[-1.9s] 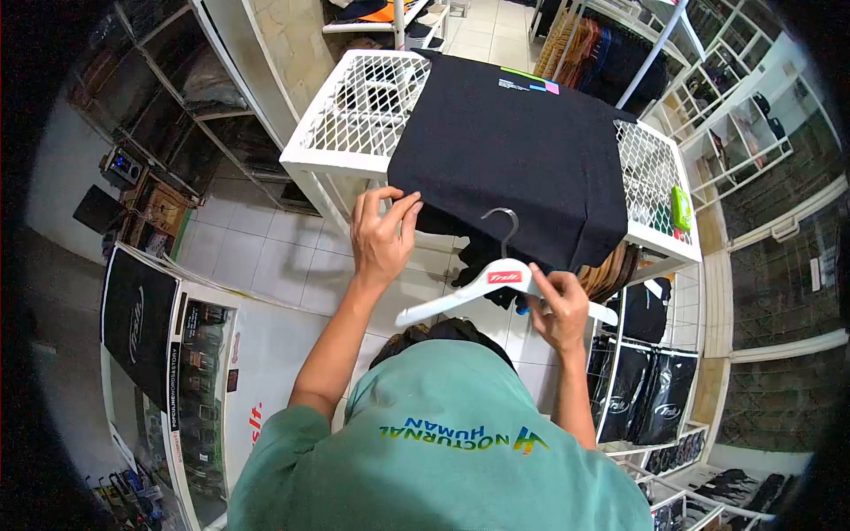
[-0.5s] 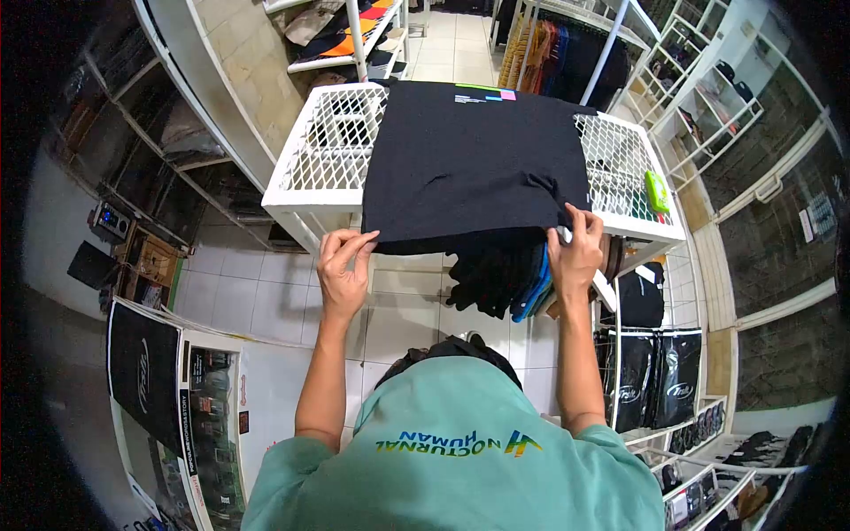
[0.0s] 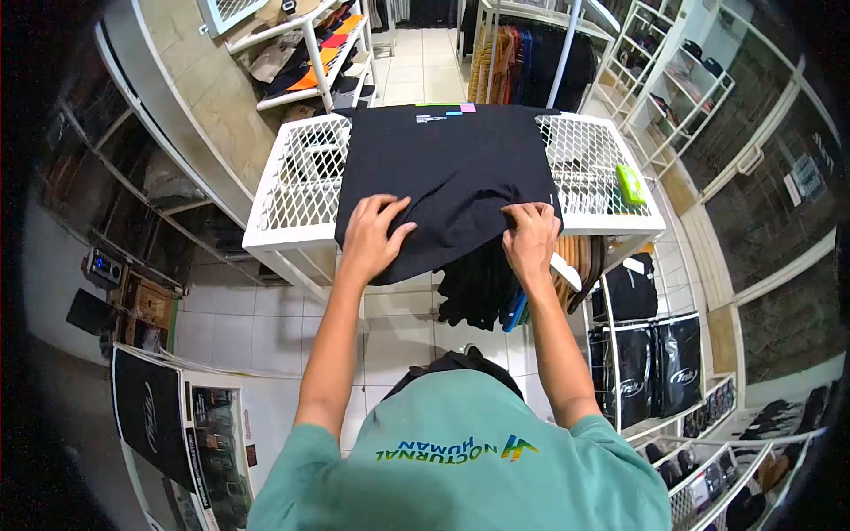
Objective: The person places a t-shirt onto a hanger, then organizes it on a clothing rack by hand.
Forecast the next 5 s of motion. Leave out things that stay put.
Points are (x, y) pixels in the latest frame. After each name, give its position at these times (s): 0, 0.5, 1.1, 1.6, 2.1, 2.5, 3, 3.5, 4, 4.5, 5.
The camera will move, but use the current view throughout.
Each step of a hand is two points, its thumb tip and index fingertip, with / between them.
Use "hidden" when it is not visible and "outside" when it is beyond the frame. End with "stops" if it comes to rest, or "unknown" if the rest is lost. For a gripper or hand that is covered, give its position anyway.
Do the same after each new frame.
black printed t-shirt: (449, 175) (455, 175) (456, 176) (446, 173) (446, 169) (439, 169) (443, 167) (438, 161) (429, 174) stops
left hand: (411, 222)/(406, 202) (414, 210)/(407, 197) (413, 205)/(405, 188) (435, 205)/(415, 199) (429, 207)/(400, 180) (424, 200)/(396, 175) (402, 174)/(385, 157) (379, 240)/(373, 214) (355, 254)/(352, 252) (403, 195)/(387, 197) (403, 198)/(384, 175)
right hand: (513, 229)/(509, 208) (596, 238)/(596, 218) (575, 263)/(587, 244) (531, 208)/(544, 210) (556, 190)/(562, 179) (538, 170)/(546, 166) (497, 167)/(512, 158) (509, 235)/(508, 211) (511, 243)/(515, 245) (487, 186)/(501, 186) (491, 186)/(506, 169)

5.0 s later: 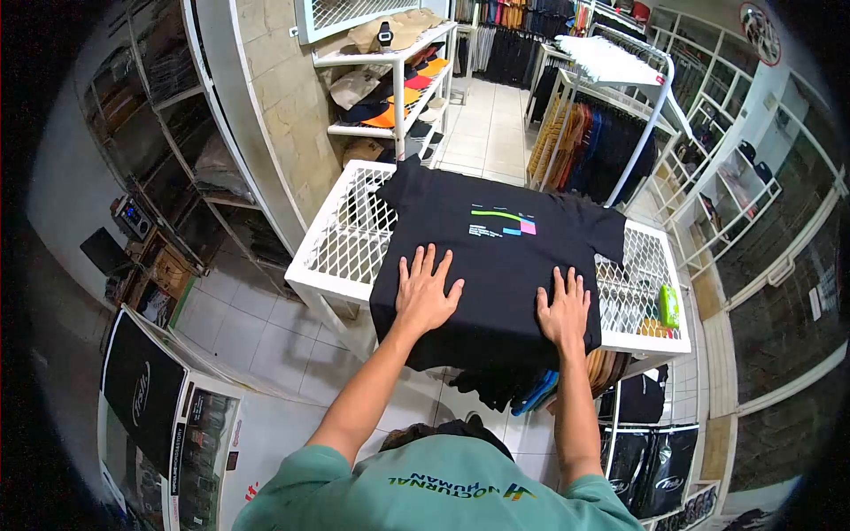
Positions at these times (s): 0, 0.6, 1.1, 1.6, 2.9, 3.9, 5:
black printed t-shirt: (494, 259) (497, 261) (495, 280) (496, 272) (498, 260) (567, 378) (454, 477)
white plastic hanger: hidden hidden hidden hidden (528, 122) (643, 254) (328, 427)
green lint brush: (669, 305) (669, 305) (669, 305) (669, 305) (669, 305) hidden (439, 369)
left hand: (460, 282)/(446, 253) (421, 312)/(423, 305) (465, 283)/(457, 281) (468, 275)/(457, 255) (468, 276)/(458, 258) (635, 274)/(653, 227) (361, 414)/(330, 407)
right hand: (544, 289)/(562, 273) (556, 340)/(556, 327) (550, 287)/(560, 299) (547, 281)/(564, 273) (549, 65)/(549, 68) (661, 315)/(675, 306) (437, 396)/(464, 340)

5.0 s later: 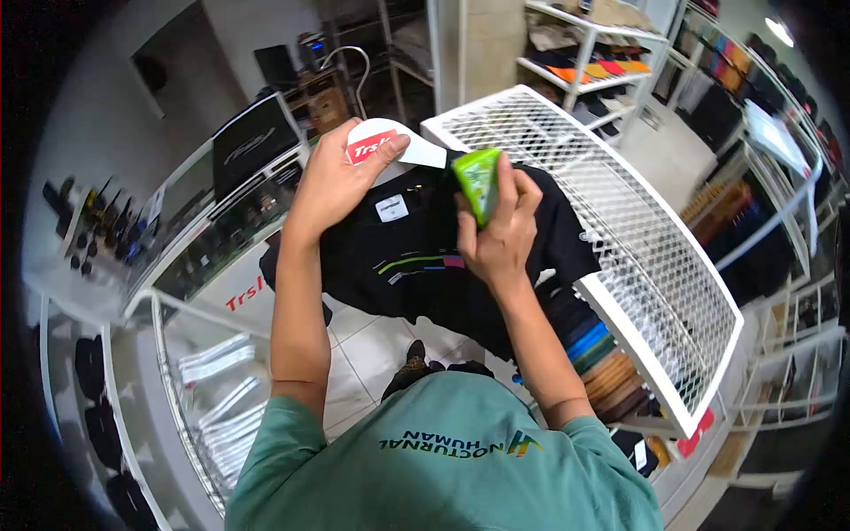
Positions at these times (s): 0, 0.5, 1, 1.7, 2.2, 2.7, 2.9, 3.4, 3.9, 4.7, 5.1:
black printed t-shirt: (418, 276) (341, 270) (350, 248) (365, 242) (364, 242) (357, 250) (376, 228) (381, 218) (379, 225) (394, 233) (383, 229)
white plastic hanger: (377, 145) (300, 175) (309, 169) (318, 175) (336, 181) (348, 207) (341, 213) (350, 225) (353, 222) (374, 217) (386, 164)
green lint brush: (478, 182) (397, 177) (432, 162) (462, 170) (431, 174) (414, 167) (481, 162) (468, 150) (415, 165) (450, 169) (483, 197)
left hand: (404, 144)/(389, 143) (315, 168)/(310, 171) (327, 161)/(315, 169) (335, 167)/(326, 174) (349, 177)/(340, 186) (346, 211)/(364, 181) (328, 220)/(354, 186) (336, 230)/(359, 199) (340, 226)/(367, 196) (358, 221)/(391, 195) (393, 187)/(387, 165)
right hand: (462, 206)/(506, 156) (395, 200)/(417, 147) (418, 175)/(452, 139) (444, 180)/(486, 148) (418, 191)/(455, 147) (409, 194)/(416, 146) (477, 170)/(495, 143) (460, 161)/(479, 129) (416, 188)/(421, 142) (451, 185)/(458, 143) (471, 215)/(486, 175)

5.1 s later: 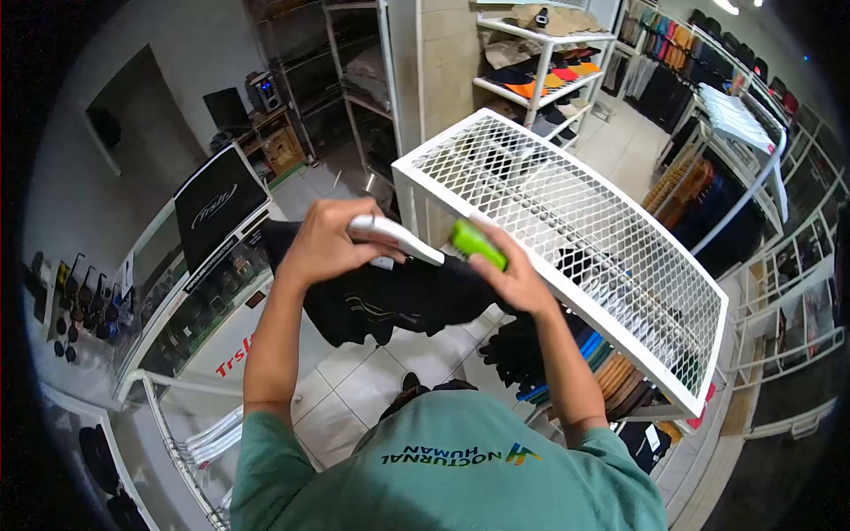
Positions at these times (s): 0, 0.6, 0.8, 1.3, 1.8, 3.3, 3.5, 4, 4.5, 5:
black printed t-shirt: (388, 299) (391, 290) (364, 301) (370, 307) (386, 315) (436, 322) (450, 326) (432, 337) (434, 345) (471, 342)
white plastic hanger: (379, 230) (345, 219) (322, 225) (315, 251) (336, 273) (431, 310) (444, 312) (414, 302) (461, 297) (506, 291)
green lint brush: (478, 246) (405, 288) (394, 255) (399, 238) (442, 229) (527, 241) (549, 245) (604, 240) (612, 248) (612, 248)
left hand: (390, 253)/(380, 230) (363, 221)/(355, 218) (321, 229)/(327, 231) (314, 246)/(326, 253) (354, 277)/(352, 261) (411, 316)/(439, 293) (418, 320)/(451, 294) (422, 314)/(421, 303) (464, 310)/(467, 299) (510, 303)/(512, 289)
right hand: (469, 266)/(475, 221) (387, 311)/(406, 266) (387, 273)/(405, 226) (396, 260)/(416, 209) (434, 250)/(460, 200) (521, 256)/(533, 220) (543, 259)/(557, 229) (600, 247)/(619, 230) (449, 343)/(460, 337) (461, 346)/(475, 338)

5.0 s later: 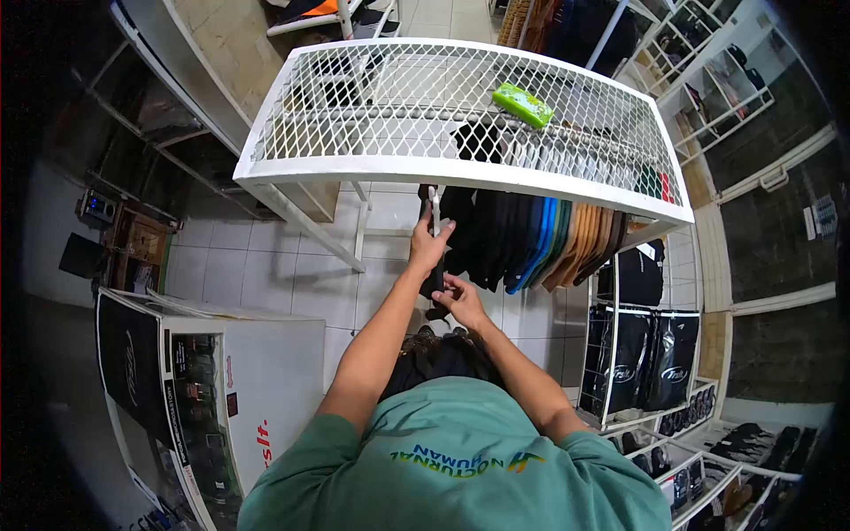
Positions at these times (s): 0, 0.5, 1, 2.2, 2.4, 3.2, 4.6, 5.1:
black printed t-shirt: (432, 276) (444, 224) (445, 234) (465, 221) (465, 221) hidden hidden hidden
black plastic package with logo: (618, 361) (618, 361) (618, 361) (618, 361) (618, 361) (627, 358) (703, 328) (705, 232)
left hand: (447, 221)/(438, 205) (451, 222)/(446, 207) (465, 217)/(455, 194) (519, 288)/(521, 271) (549, 312)/(553, 301) (631, 364)/(632, 361) (646, 317)/(640, 309) (679, 229)/(679, 210)
right hand: (431, 294)/(437, 276) (446, 233)/(451, 216) (484, 230)/(494, 214) (540, 298)/(550, 283) (578, 331)/(588, 323) (621, 369)/(633, 370) (702, 343)/(704, 345) (734, 288)/(746, 274)

